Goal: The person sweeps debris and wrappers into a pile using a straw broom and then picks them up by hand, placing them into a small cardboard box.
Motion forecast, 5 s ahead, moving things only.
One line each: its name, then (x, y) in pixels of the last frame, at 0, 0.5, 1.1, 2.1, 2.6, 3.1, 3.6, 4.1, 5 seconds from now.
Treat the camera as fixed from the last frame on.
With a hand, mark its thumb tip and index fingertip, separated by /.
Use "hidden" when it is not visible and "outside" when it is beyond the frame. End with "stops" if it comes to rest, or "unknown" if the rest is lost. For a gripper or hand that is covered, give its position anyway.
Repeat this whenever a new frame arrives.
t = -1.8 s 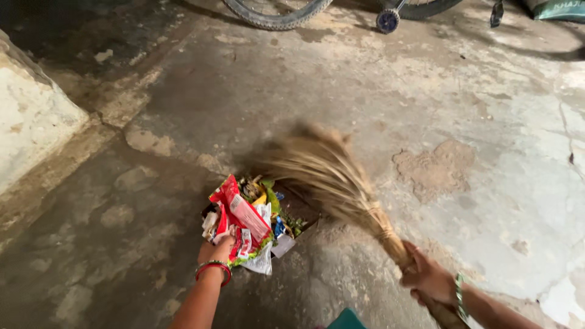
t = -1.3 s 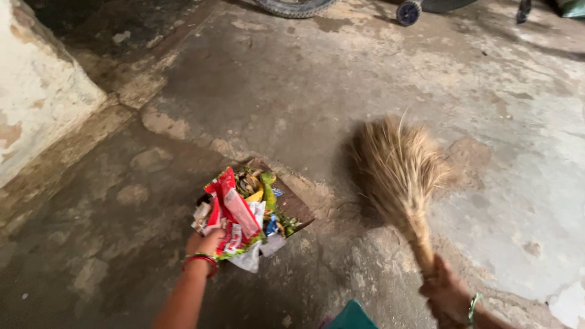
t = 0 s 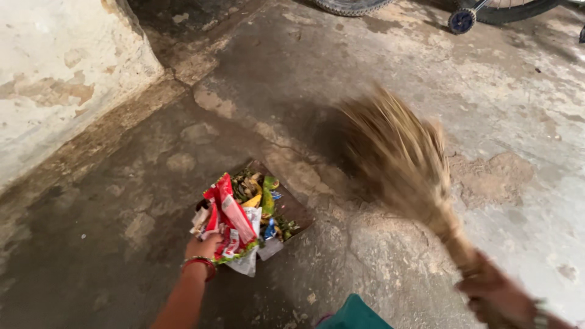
straw hand broom: (425, 194) (383, 165) (331, 181) (373, 159) (372, 159) (368, 159) (370, 157) (341, 155) (352, 172)
brown dustpan filled with wrappers and peels: (247, 217) (222, 224) (219, 228) (208, 224) (208, 224) (208, 224) (208, 224) (215, 224) (108, 134)
left hand: (219, 236)/(209, 233) (188, 243)/(181, 244) (188, 248)/(177, 252) (293, 214)/(291, 214) (273, 189)/(273, 193) (171, 197)/(169, 191) (178, 254)/(174, 253) (193, 242)/(191, 243) (85, 174)/(83, 173)
right hand: (455, 286)/(463, 255) (426, 248)/(417, 224) (387, 252)/(385, 207) (392, 213)/(397, 199) (392, 220)/(397, 204) (383, 221)/(390, 214) (372, 212)/(379, 212) (350, 217)/(358, 212) (383, 231)/(390, 222)

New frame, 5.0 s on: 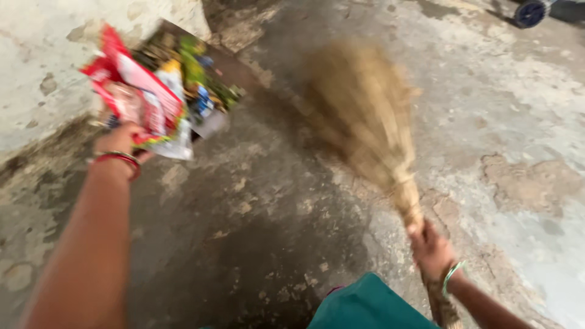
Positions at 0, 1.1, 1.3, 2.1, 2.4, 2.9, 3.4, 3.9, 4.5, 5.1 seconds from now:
straw hand broom: (388, 164) (373, 233) (387, 195) (348, 181) (380, 135) (451, 185) (490, 167) outside (524, 162) outside
brown dustpan filled with wrappers and peels: (166, 91) (249, 100) (258, 109) (298, 115) (314, 126) (314, 131) (332, 150) (380, 180) (383, 172) (361, 181)
left hand: (140, 129)/(138, 127) (215, 137)/(216, 139) (225, 143)/(224, 145) (256, 148)/(253, 146) (269, 157)/(265, 157) (270, 160)/(266, 159) (285, 171)/(279, 171) (336, 191)/(331, 195) (343, 188)/(333, 193) (320, 194)/(313, 196)
right hand: (412, 229)/(420, 221) (429, 278)/(439, 253) (454, 242)/(462, 224) (375, 237)/(368, 213) (392, 184)/(404, 185) (464, 260)/(481, 235) (507, 237)/(522, 216) outside (512, 225)/(526, 210) (570, 278)/(579, 266)

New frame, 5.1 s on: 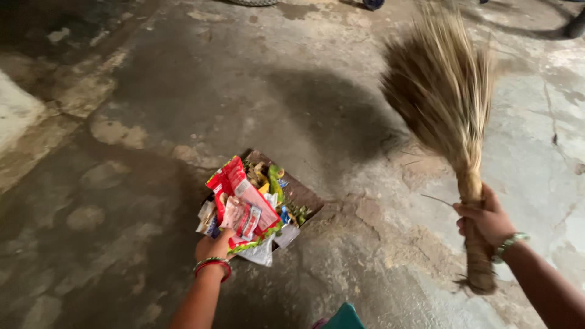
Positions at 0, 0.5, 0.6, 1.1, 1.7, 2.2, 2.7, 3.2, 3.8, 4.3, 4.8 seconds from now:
straw hand broom: (460, 142) (383, 183) (416, 176) (350, 206) (304, 219) (437, 139) (237, 97) (243, 130) (206, 240) (200, 132) (163, 211)
brown dustpan filled with wrappers and peels: (257, 207) (226, 225) (226, 229) (196, 243) (178, 252) (161, 247) (120, 276) (122, 273) outside outside outside
left hand: (230, 230)/(225, 233) (198, 253)/(194, 256) (196, 255)/(192, 258) (165, 272)/(161, 275) (152, 282)/(151, 283) (138, 289)/(137, 295) (103, 323)/outside (97, 325)/outside outside outside outside
right hand: (455, 213)/(458, 198) (449, 293)/(433, 252) (453, 273)/(442, 241) (430, 294)/(407, 260) (379, 285)/(366, 258) (395, 180)/(404, 171) (258, 184)/(263, 163) (297, 204)/(288, 170) (312, 292)/(297, 250) (242, 187)/(241, 165) (264, 261)/(252, 213)

